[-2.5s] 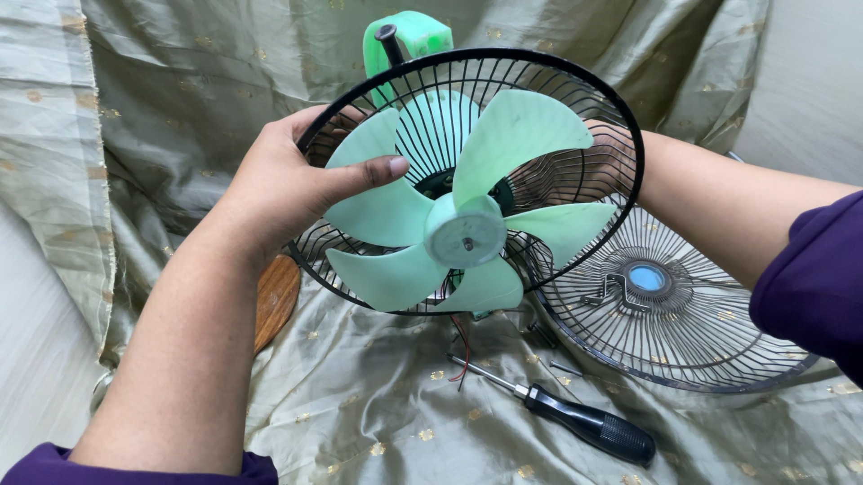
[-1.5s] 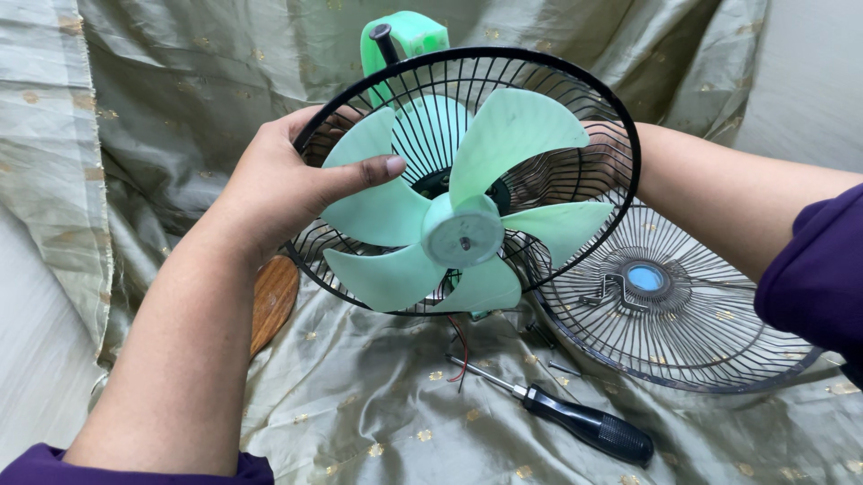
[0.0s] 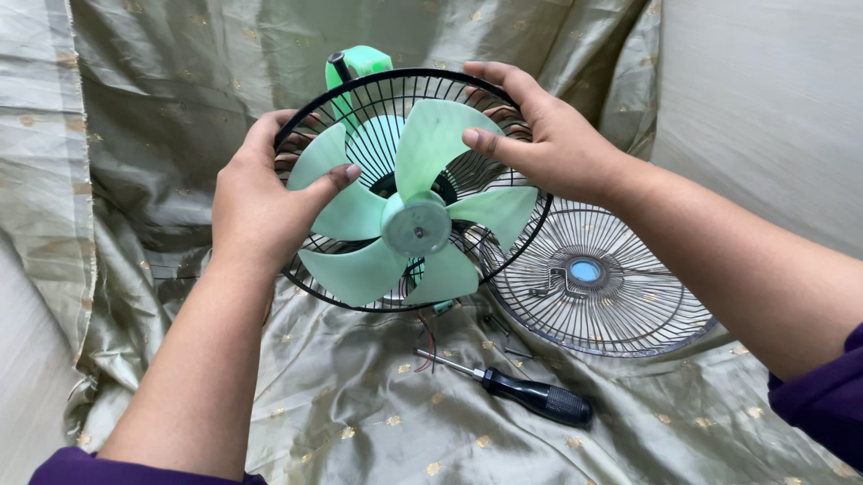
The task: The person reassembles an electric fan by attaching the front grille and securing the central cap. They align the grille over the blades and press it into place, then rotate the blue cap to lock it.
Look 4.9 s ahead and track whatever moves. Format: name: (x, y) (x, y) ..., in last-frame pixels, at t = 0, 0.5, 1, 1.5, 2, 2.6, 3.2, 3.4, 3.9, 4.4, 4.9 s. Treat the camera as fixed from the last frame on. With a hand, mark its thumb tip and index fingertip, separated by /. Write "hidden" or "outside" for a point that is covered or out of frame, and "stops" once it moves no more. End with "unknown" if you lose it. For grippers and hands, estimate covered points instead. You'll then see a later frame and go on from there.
electric fan with green blades: (411, 195) (421, 193) (413, 195) (402, 196) (404, 200) (401, 199) (388, 188) (391, 197) (398, 199) (402, 192) (406, 187)
left hand: (353, 172)/(304, 123) (378, 158)/(308, 58) (367, 63)/(349, 48) (349, 55)/(362, 59) (357, 50)/(342, 28) (357, 50)/(338, 18) (348, 116)/(265, 43) (336, 149)/(271, 99) (327, 216)/(284, 194) (370, 278)/(324, 258) (424, 332)/(394, 310)
right hand: (471, 140)/(468, 69) (497, 160)/(504, 62) (467, 178)/(485, 63) (458, 181)/(481, 64) (467, 184)/(483, 66) (468, 187)/(479, 63) (458, 177)/(489, 64) (459, 179)/(496, 74) (472, 180)/(525, 93) (538, 237)/(572, 205) (535, 324)/(540, 282)

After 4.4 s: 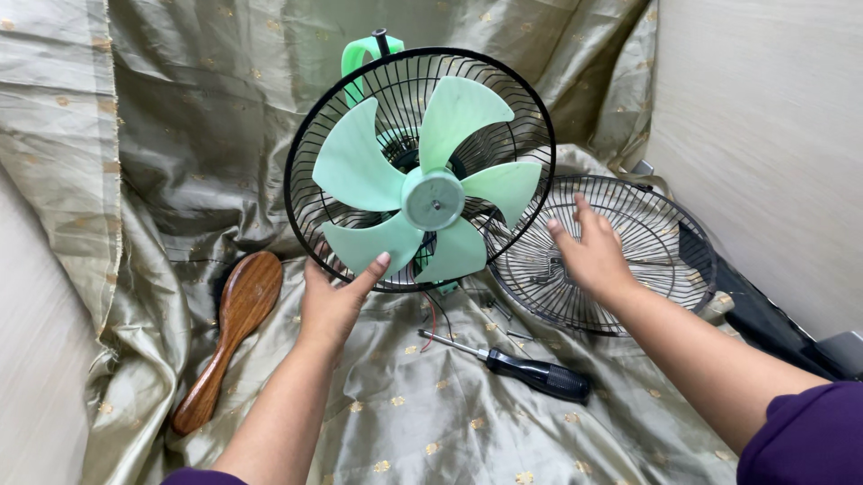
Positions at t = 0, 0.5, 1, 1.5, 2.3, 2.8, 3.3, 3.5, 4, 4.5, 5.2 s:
wire front grille with blue cap: (593, 259) (593, 259) (593, 259) (593, 259) (587, 258) (619, 233) (646, 202) (619, 200) (545, 199) (463, 189) (444, 191)
small metal bracket: (554, 268) (559, 269) (564, 270) (506, 286) (477, 326) stops
left hand: (385, 260)/(337, 242) (435, 315)/(403, 296) (455, 345)/(429, 298) (428, 368)/(407, 316) (545, 358)/(549, 311) (586, 307)/(595, 287) (527, 188)/(544, 174) (471, 180)/(492, 178) (350, 192)/(393, 202) (377, 199)/(305, 196) (363, 208)/(289, 203)
right hand: (547, 224)/(578, 194) (543, 308)/(547, 268) (560, 283)/(547, 264) (493, 301)/(483, 269) (662, 262)/(719, 248) (707, 188)/(736, 160) (754, 155)/(780, 141) (754, 170)/(751, 171) (695, 164)/(636, 171) (584, 127)/(580, 125) (519, 160)/(567, 120)

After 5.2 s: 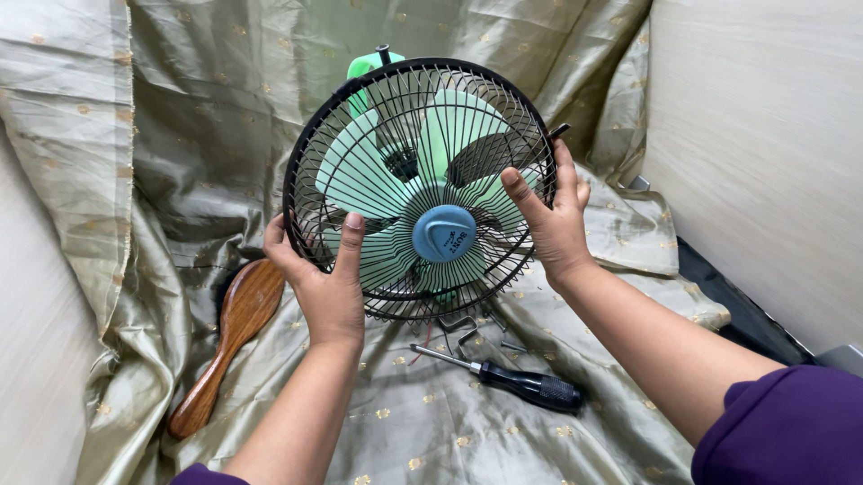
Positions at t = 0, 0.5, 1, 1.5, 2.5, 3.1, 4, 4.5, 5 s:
left hand: (357, 220)/(286, 212) (354, 215)/(281, 207) (359, 213)/(276, 192) (357, 216)/(276, 199) (359, 217)/(283, 199) (358, 217)/(281, 198) (331, 238)/(299, 220) (327, 248)/(316, 242) (338, 275)/(366, 279)
right hand: (510, 177)/(560, 138) (505, 177)/(559, 135) (501, 175)/(558, 122) (499, 170)/(552, 101) (549, 119)/(537, 115) (549, 174)/(551, 166) (498, 230)/(546, 173) (494, 226)/(551, 176) (498, 219)/(552, 180)

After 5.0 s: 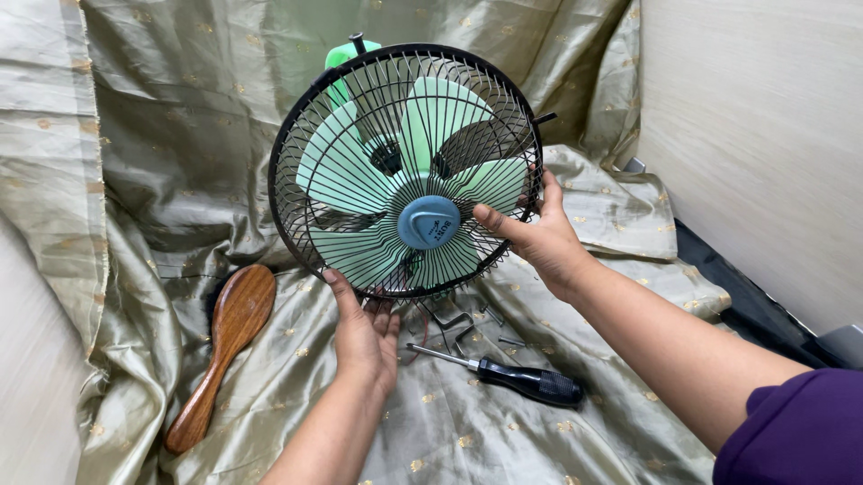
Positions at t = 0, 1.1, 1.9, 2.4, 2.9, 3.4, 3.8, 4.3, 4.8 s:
left hand: (326, 277)/(357, 279) (341, 252)/(371, 283) (382, 184)/(267, 152) (448, 164)/(317, 69) (446, 169)/(308, 76) (447, 172)/(307, 74) (447, 172)/(312, 70) (443, 170)/(311, 80) (444, 169)/(312, 80)
right hand: (484, 212)/(538, 170) (480, 219)/(542, 172) (470, 219)/(528, 167) (471, 223)/(530, 169) (467, 219)/(563, 116) (467, 220)/(551, 105) (466, 218)/(555, 102) (466, 218)/(537, 104) (468, 225)/(533, 97)

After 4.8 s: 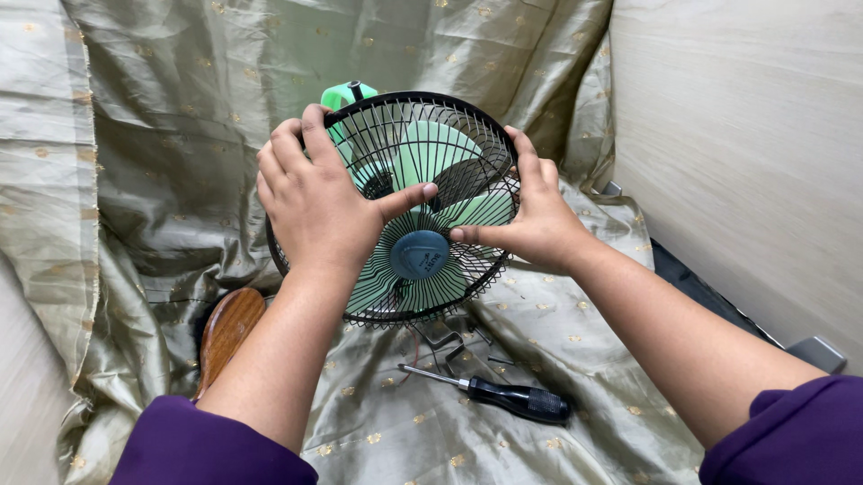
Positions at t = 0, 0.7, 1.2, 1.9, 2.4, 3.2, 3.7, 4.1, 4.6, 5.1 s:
wire front grille with blue cap: (406, 224) (410, 223) (411, 226) (411, 224) (403, 220) (403, 214) (405, 210) (405, 217) (398, 217) (387, 218)
left hand: (435, 193)/(309, 110) (311, 127)/(309, 116) (312, 124)/(313, 96) (309, 137)/(324, 105) (279, 249)/(259, 228) (377, 322)/(380, 316) (377, 308)/(378, 305) (308, 280)/(325, 269) (290, 289)/(301, 293) (282, 284)/(275, 274)
right hand: (457, 245)/(517, 125) (460, 244)/(517, 127) (459, 244)/(514, 127) (459, 242)/(518, 126) (457, 240)/(520, 125) (457, 238)/(521, 124) (456, 230)/(523, 124) (456, 237)/(534, 133) (447, 239)/(531, 143) (445, 234)/(517, 142)

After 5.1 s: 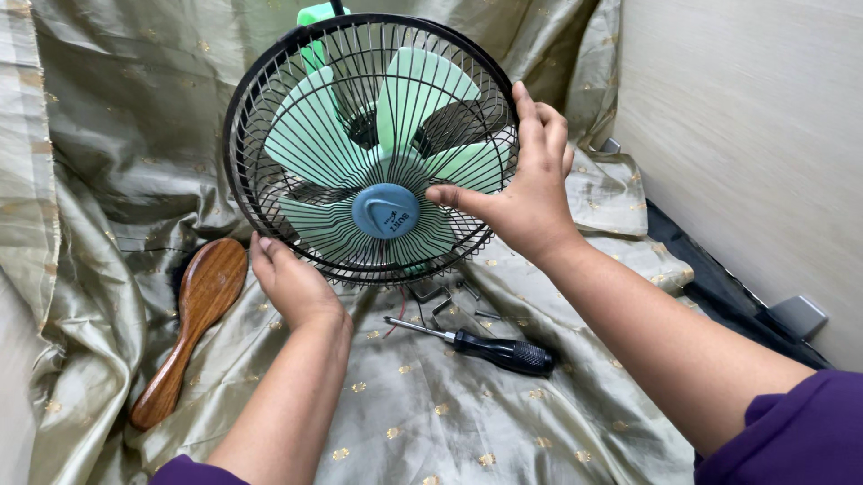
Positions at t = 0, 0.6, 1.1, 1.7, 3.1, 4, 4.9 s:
electric fan with green blades: (374, 148) (373, 147) (376, 143) (377, 149) (380, 145) (389, 152) (392, 157)
wire front grille with blue cap: (378, 172) (387, 156) (388, 165) (390, 173) (391, 169) (404, 180) (404, 183)
left hand: (264, 242)/(258, 231) (274, 203)/(253, 220) (279, 204)/(270, 231) (282, 220)/(275, 241) (281, 208)/(270, 219) (301, 58)/(293, 48) (311, 36)/(301, 56)
right hand: (440, 190)/(524, 88) (493, 127)/(531, 75) (470, 145)/(521, 80) (448, 179)/(528, 85) (447, 173)/(535, 87) (454, 181)/(541, 95) (451, 182)/(538, 100)

